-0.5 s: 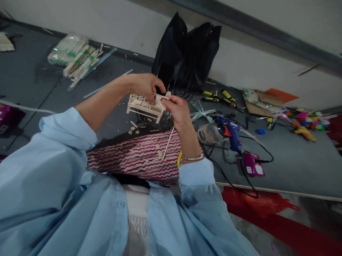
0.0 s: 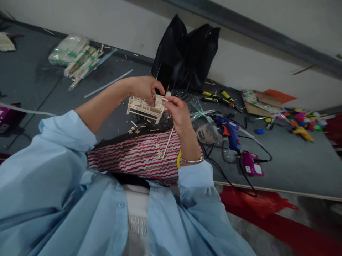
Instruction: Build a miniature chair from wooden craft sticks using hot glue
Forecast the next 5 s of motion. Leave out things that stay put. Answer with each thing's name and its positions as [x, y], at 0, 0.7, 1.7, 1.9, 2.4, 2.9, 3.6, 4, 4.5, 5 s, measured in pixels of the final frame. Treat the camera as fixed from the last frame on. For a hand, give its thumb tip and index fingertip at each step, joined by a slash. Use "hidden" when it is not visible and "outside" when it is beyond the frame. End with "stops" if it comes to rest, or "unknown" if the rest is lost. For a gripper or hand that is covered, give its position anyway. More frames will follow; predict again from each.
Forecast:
miniature wooden stick chair: [146, 108] [147, 114] [142, 114] stops
small wooden flower piece: [165, 100] [155, 126] [155, 134] [152, 141] [150, 138] [146, 129] [152, 139] [151, 140] [147, 140] hidden
scissors with yellow and red handles: [179, 158] [179, 158] [179, 158] [179, 158] [179, 158] [179, 158] [186, 152] [180, 160] [160, 156] [160, 154]
left hand: [152, 105]/[163, 96] [144, 117]/[157, 107] [146, 130]/[159, 127] [152, 142]/[157, 140] [154, 141]/[154, 138] [148, 131]/[148, 127] [154, 140]/[154, 138] [154, 142]/[153, 139] [154, 146]/[151, 141] [153, 147]/[151, 142]
right hand: [162, 102]/[162, 100] [156, 127]/[154, 125] [153, 136]/[156, 139] [153, 142]/[155, 146] [143, 143]/[146, 140] [150, 152]/[146, 147] [187, 159]/[190, 147] [173, 163]/[180, 150] [156, 161]/[162, 147] [154, 159]/[160, 146]

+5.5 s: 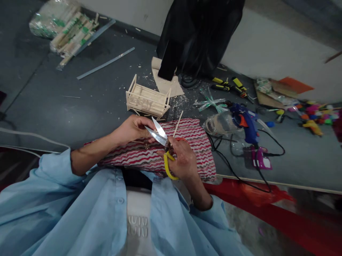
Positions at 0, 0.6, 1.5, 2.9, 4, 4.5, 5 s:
scissors with yellow and red handles: [168, 146] [169, 147] [169, 147] [167, 145] [170, 139] [164, 141] [165, 142]
left hand: [163, 137]/[156, 133] [162, 135]/[156, 133] [160, 137]/[155, 133] [158, 127]/[155, 123] [154, 121]/[149, 119] [154, 121]/[150, 118] [151, 123]/[150, 120]
right hand: [160, 150]/[165, 137] [160, 150]/[165, 137] [161, 148]/[166, 136] [161, 145]/[163, 133] [160, 139]/[165, 130] [157, 143]/[161, 131] [160, 143]/[162, 130]

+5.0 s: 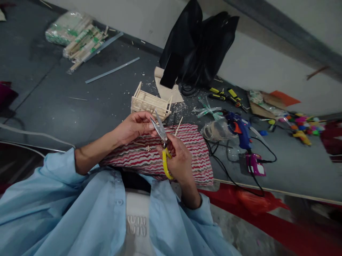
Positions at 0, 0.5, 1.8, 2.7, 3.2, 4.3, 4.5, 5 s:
scissors with yellow and red handles: [166, 145] [165, 145] [166, 145] [166, 145] [166, 144] [171, 143] [187, 144] [182, 171]
right hand: [160, 146]/[163, 134] [159, 147]/[161, 135] [158, 146]/[161, 134] [158, 146]/[161, 134] [161, 147]/[160, 135] [163, 144]/[166, 135] [180, 145]/[186, 138] [202, 150]/[206, 142]

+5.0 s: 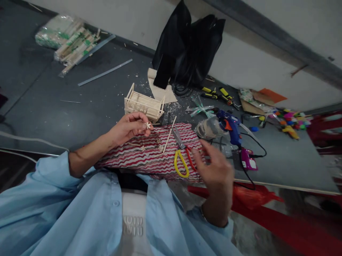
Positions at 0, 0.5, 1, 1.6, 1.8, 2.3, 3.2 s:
blue hot glue gun: [231, 124] [229, 122] [191, 136] [177, 135] [178, 135] [177, 134] hidden
right hand: [195, 148]/[199, 139] [233, 129]/[230, 134] [190, 140]/[188, 140] [178, 138]/[173, 141] [177, 138]/[173, 142] [177, 137]/[174, 144] unknown

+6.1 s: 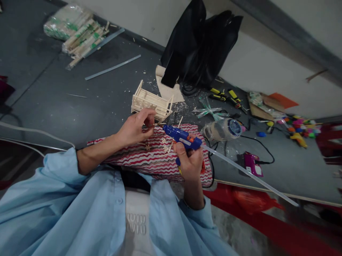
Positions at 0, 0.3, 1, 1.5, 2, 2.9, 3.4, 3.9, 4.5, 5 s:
small wooden flower piece: [153, 126] hidden hidden hidden hidden [163, 124] [165, 112] [162, 111] [162, 110] hidden
blue hot glue gun: hidden [190, 141] [223, 134] [241, 130] stops
left hand: [150, 128]/[156, 116] [149, 128]/[155, 116] [150, 127]/[155, 117] [150, 125]/[156, 118] [152, 124]/[163, 113] [150, 123]/[159, 105] [150, 107]/[167, 102] [154, 108]/[165, 106] [154, 109]/[170, 99] [159, 111]/[172, 101]

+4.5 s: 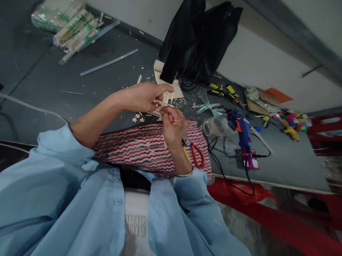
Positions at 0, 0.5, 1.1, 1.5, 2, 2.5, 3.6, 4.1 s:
left hand: [154, 106]/[170, 95] [159, 107]/[171, 97] [158, 104]/[168, 102] [159, 104]/[169, 100] [158, 103]/[170, 96] stops
right hand: [164, 111]/[159, 109] [163, 109]/[160, 108] [163, 109]/[160, 108] [164, 108]/[160, 108] [166, 108]/[165, 108] [169, 110]/[167, 110] [167, 112]/[165, 110] [166, 112]/[164, 111]

